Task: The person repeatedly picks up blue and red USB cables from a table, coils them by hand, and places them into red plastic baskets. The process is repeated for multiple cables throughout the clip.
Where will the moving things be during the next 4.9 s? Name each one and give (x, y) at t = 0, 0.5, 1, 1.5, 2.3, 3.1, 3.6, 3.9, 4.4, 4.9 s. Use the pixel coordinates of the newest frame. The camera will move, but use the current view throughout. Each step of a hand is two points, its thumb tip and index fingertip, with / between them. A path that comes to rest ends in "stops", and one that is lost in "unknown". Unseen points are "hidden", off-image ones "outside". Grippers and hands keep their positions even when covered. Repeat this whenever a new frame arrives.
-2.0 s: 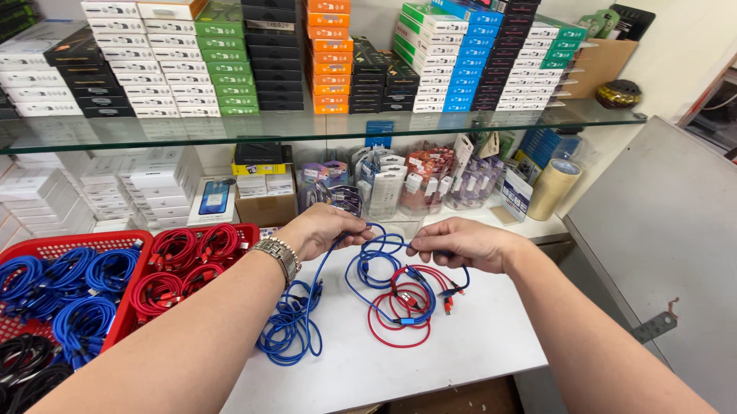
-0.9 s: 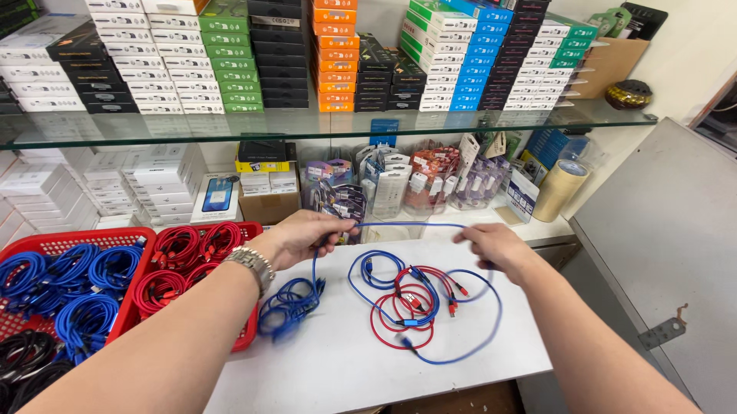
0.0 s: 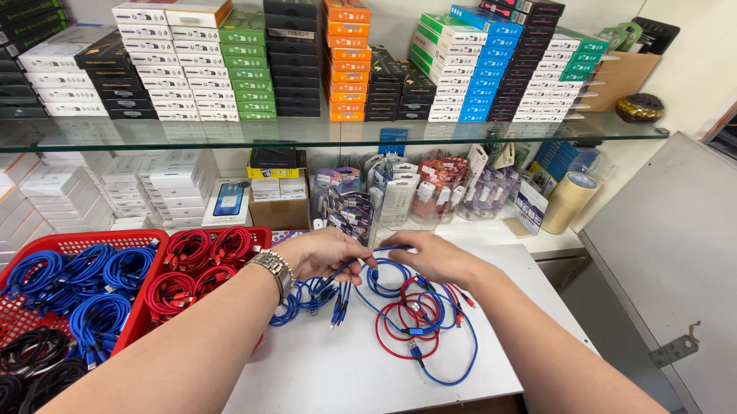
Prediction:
blue multi-head USB cable: (366, 255) (381, 257) (392, 240) (361, 230) (342, 266) (310, 258) (305, 252) (326, 243) (321, 263) (331, 253)
left hand: (370, 250)/(373, 266) (368, 260)/(366, 281) (350, 242)/(354, 262) (273, 216)/(287, 218) (328, 246)/(330, 264) (273, 237)/(284, 245) (280, 226)/(291, 234) (310, 238)/(318, 248) (300, 246)/(290, 253) (321, 223)/(335, 234)
right hand: (399, 255)/(394, 249) (450, 235)/(445, 226) (414, 243)/(414, 250) (444, 242)/(434, 258) (356, 255)/(357, 268) (357, 265)/(352, 284) (360, 271)/(358, 289) (341, 263)/(340, 281) (372, 274)/(366, 294) (373, 229)/(363, 254)

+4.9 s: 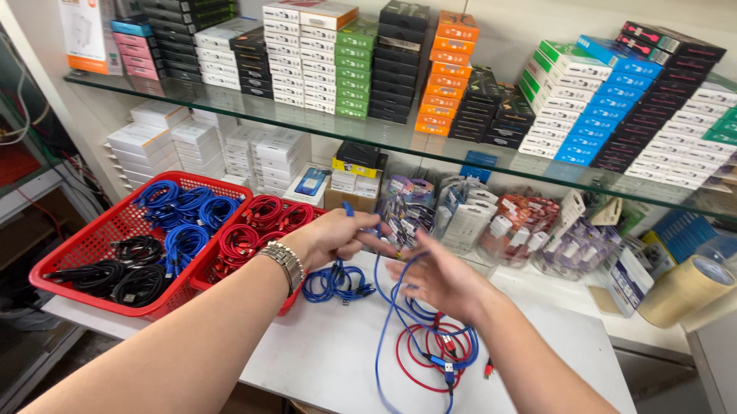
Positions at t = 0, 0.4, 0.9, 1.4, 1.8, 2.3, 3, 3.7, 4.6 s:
blue multi-head USB cable: (378, 247) (318, 224) (296, 236) (346, 218) (344, 210) (324, 227) (333, 228) (361, 199) (354, 213)
left hand: (376, 217)/(386, 231) (313, 188)/(327, 193) (313, 196)/(317, 216) (339, 195)/(340, 223) (335, 174)/(350, 179) (321, 196)/(327, 208) (354, 182)/(359, 193) (351, 157)/(362, 162) (307, 228)/(288, 240)
right hand: (423, 236)/(408, 258) (443, 330)/(455, 345) (417, 229)/(400, 240) (368, 236)/(362, 242) (406, 198)/(403, 205) (356, 233)/(346, 249) (343, 256)/(333, 270) (365, 234)/(350, 238) (400, 202)/(397, 194)

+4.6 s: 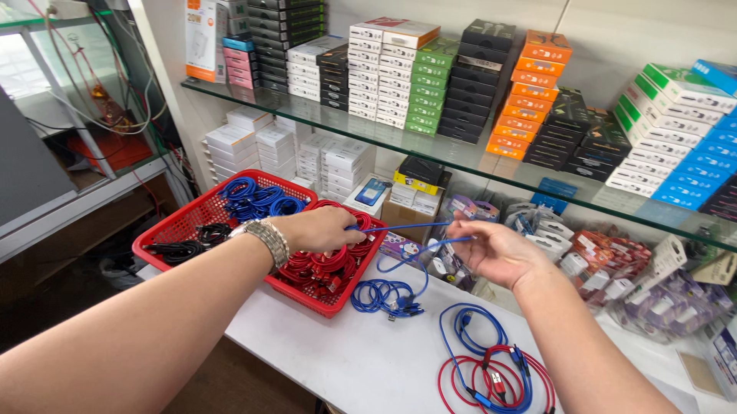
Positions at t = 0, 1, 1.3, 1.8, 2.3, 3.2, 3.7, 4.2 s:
blue multi-head USB cable: (409, 229) (341, 249) (338, 251) (284, 217) (326, 275) (289, 198) (317, 240) (293, 242)
left hand: (362, 238)/(342, 246) (330, 226)/(318, 249) (346, 217)/(333, 233) (255, 158)/(268, 153) (364, 251)/(352, 272) (289, 169)/(293, 178) (326, 211)/(321, 228) (305, 220)/(296, 230)
right hand: (458, 225)/(455, 216) (375, 254)/(363, 261) (394, 243)/(385, 245) (308, 322)/(304, 320) (423, 205)/(416, 205) (334, 233)/(327, 243) (337, 194)/(349, 223) (411, 215)/(391, 208)

